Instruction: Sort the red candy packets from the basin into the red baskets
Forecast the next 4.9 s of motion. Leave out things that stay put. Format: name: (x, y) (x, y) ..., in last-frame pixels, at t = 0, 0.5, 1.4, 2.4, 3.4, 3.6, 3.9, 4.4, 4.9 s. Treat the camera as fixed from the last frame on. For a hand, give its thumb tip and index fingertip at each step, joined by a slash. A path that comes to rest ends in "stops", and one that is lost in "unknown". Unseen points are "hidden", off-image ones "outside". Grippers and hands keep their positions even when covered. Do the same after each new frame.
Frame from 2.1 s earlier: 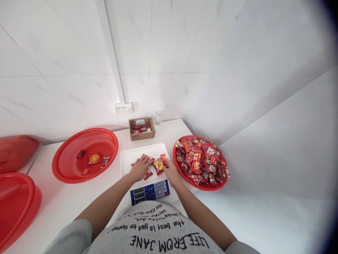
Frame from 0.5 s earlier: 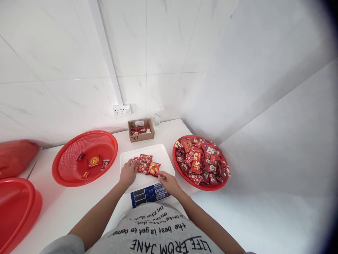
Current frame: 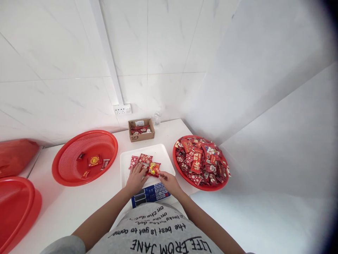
red candy packet with yellow emblem: (154, 169) (154, 169) (153, 173) (156, 163) (156, 163) (156, 163) (151, 163) stops
small orange-red candy packet: hidden hidden (156, 169) (164, 175) (166, 164) (163, 160) (154, 160) (160, 164) (161, 170)
red candy packet with gold pattern: (144, 169) (142, 168) (146, 169) (144, 171) (148, 174) stops
left hand: (147, 175)/(148, 169) (144, 169)/(141, 160) (147, 172)/(148, 162) (138, 175)/(140, 168) (141, 179)/(145, 174) (136, 176)/(143, 170) (145, 177)/(144, 161) (152, 173)/(151, 158) (148, 171)/(146, 160)
right hand: (160, 177)/(157, 173) (160, 174)/(158, 172) (158, 171)/(160, 172) (166, 178)/(164, 174) (164, 168)/(165, 163) (161, 163)/(161, 158) (154, 162)/(152, 159) (160, 167)/(159, 163) (160, 172)/(160, 168)

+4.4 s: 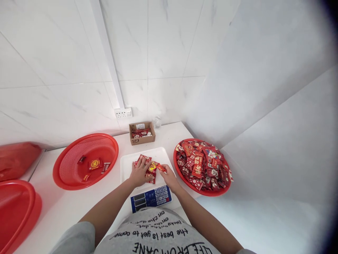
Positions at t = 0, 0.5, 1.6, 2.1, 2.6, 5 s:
red plastic mesh basket: (86, 162) (86, 162) (86, 162) (86, 162) (86, 162) (34, 168)
small orange-red candy packet: (161, 168) (162, 174) (157, 184) (164, 186) (170, 188) (141, 196)
red candy packet with gold pattern: (145, 159) (141, 165) (139, 166) stops
pink-red candy packet with white dots: (136, 164) (132, 171) (133, 175) stops
left hand: (153, 177)/(152, 161) (148, 175)/(147, 164) (158, 184)/(156, 186) (166, 184)/(163, 191) (172, 187)/(168, 196) (51, 188)/(39, 183)
right hand: (160, 170)/(160, 167) (161, 176)/(161, 172) (158, 188)/(158, 188) (165, 188)/(169, 195) (170, 194)/(173, 201) (137, 196)/(142, 204)

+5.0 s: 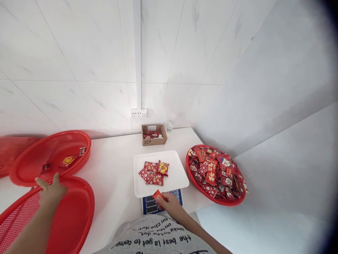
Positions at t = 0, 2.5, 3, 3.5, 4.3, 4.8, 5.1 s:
red plastic mesh basket: (52, 157) hidden (29, 208) (19, 208) (27, 208) stops
red plastic mesh basket: (52, 220) hidden (89, 181) stops
pink-red candy packet with white dots: (145, 174) (145, 174) (145, 174) (145, 174) (147, 175) (151, 182) (151, 179)
right hand: (155, 196)/(158, 204) (162, 199)/(164, 208) (161, 199)/(163, 207) (161, 198)/(163, 207) (199, 166)/(196, 168) (161, 187)/(158, 179) (164, 186)/(159, 178)

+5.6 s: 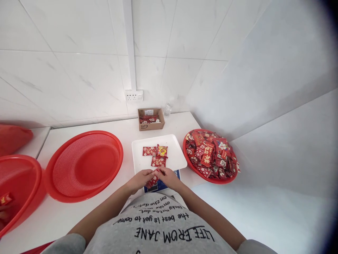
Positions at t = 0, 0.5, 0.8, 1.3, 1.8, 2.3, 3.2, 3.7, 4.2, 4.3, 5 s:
red candy packet with yellow emblem: (162, 151) (162, 151) (162, 151) (162, 151) (162, 151) (162, 151) (163, 157) (164, 154) (149, 168) (139, 166) (112, 162)
red candy packet with gold pattern: (149, 151) (149, 151) (149, 151) (149, 151) (149, 151) (149, 151) (151, 150) (147, 156) (148, 173) (138, 171) (99, 161)
red candy packet with gold pattern: (158, 162) (158, 162) (158, 162) (158, 161) (159, 160) (147, 173) (76, 159) stops
pink-red candy packet with white dots: (153, 179) (155, 181) (155, 180) (148, 170) (145, 168) (142, 167) (102, 157) stops
left hand: (157, 171)/(155, 178) (160, 182)/(156, 184) (160, 181)/(157, 184) (149, 170)/(150, 167) (147, 167)/(144, 165) (147, 166)/(145, 163) (151, 157)/(155, 150) (148, 153)/(149, 153) (152, 167)/(151, 163) (143, 164)/(141, 161) (110, 171)/(116, 162)
right hand: (156, 171)/(156, 173) (156, 174)/(161, 181) (156, 176)/(161, 182) (162, 169)/(159, 160) (164, 165)/(159, 160) (154, 168)/(152, 166) (165, 165)/(160, 157) (168, 155)/(165, 154) (159, 165)/(157, 165) (163, 166)/(161, 165) (198, 157)/(206, 151)

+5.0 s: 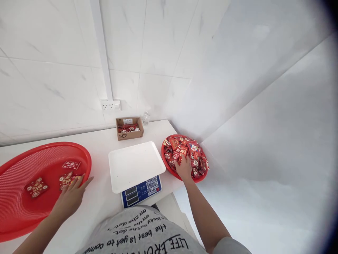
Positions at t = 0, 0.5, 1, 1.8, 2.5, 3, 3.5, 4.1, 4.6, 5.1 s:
red candy packet with yellow emblem: (84, 179) (64, 180) stops
red candy packet with gold pattern: (68, 181) (54, 178) stops
long red packet with gold characters: (183, 155) (178, 155) (178, 155) (154, 157) (148, 164) (144, 165) (144, 165) (145, 167) stops
small pink-red dotted candy packet: hidden hidden hidden (144, 163) (139, 162) (137, 164) (136, 162) (134, 161) hidden hidden
red candy packet with orange print: hidden hidden hidden hidden hidden hidden hidden (156, 150) (135, 155) (136, 156)
left hand: (82, 190)/(90, 178) (103, 185)/(103, 177) (123, 185)/(125, 179) (142, 180)/(142, 167) (139, 174)/(145, 166) (138, 176)/(138, 165) (146, 177)/(147, 167) (146, 182)/(147, 168) (138, 171)/(136, 160) (141, 164)/(141, 155)
right hand: (175, 160)/(182, 154) (167, 157)/(175, 151) (174, 154)/(174, 155) (152, 159)/(149, 155) (151, 170)/(147, 158) (166, 156)/(164, 150) (176, 149)/(174, 143) (163, 146)/(159, 145) (144, 175)/(140, 167) (146, 176)/(143, 168)

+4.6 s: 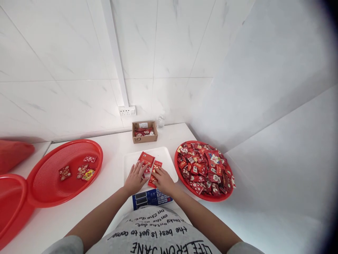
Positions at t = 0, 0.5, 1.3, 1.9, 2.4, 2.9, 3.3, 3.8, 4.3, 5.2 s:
long red packet with gold characters: (155, 174) (158, 175) (158, 174) (159, 171) (159, 172) (159, 172) (159, 172) (159, 175) (161, 171) (164, 170)
small pink-red dotted candy packet: hidden hidden hidden (131, 167) (134, 169) (134, 169) (134, 169) (135, 171) (138, 171) (137, 169)
red candy packet with orange print: (146, 159) (147, 160) (147, 168) (148, 167) (148, 168) (148, 168) (148, 168) (148, 168) (148, 166) (146, 168)
dark red candy packet with white label: (146, 170) (144, 174) (139, 180) (141, 176) (139, 181) (139, 181) (139, 181) (142, 181) (146, 183) (147, 183)
left hand: (148, 177)/(147, 165) (151, 169)/(152, 160) (141, 163)/(143, 158) (147, 176)/(144, 164) outside/(158, 253) outside (141, 175)/(140, 161) (140, 181)/(138, 168) (143, 178)/(145, 168) (144, 178)/(145, 168)
right hand: (153, 182)/(151, 172) (156, 183)/(153, 174) (157, 181)/(156, 171) (157, 177)/(157, 169) (162, 184)/(159, 176) (161, 185)/(158, 178) (158, 185)/(156, 175) (157, 187)/(154, 177) (158, 185)/(153, 175) (151, 193)/(148, 182)

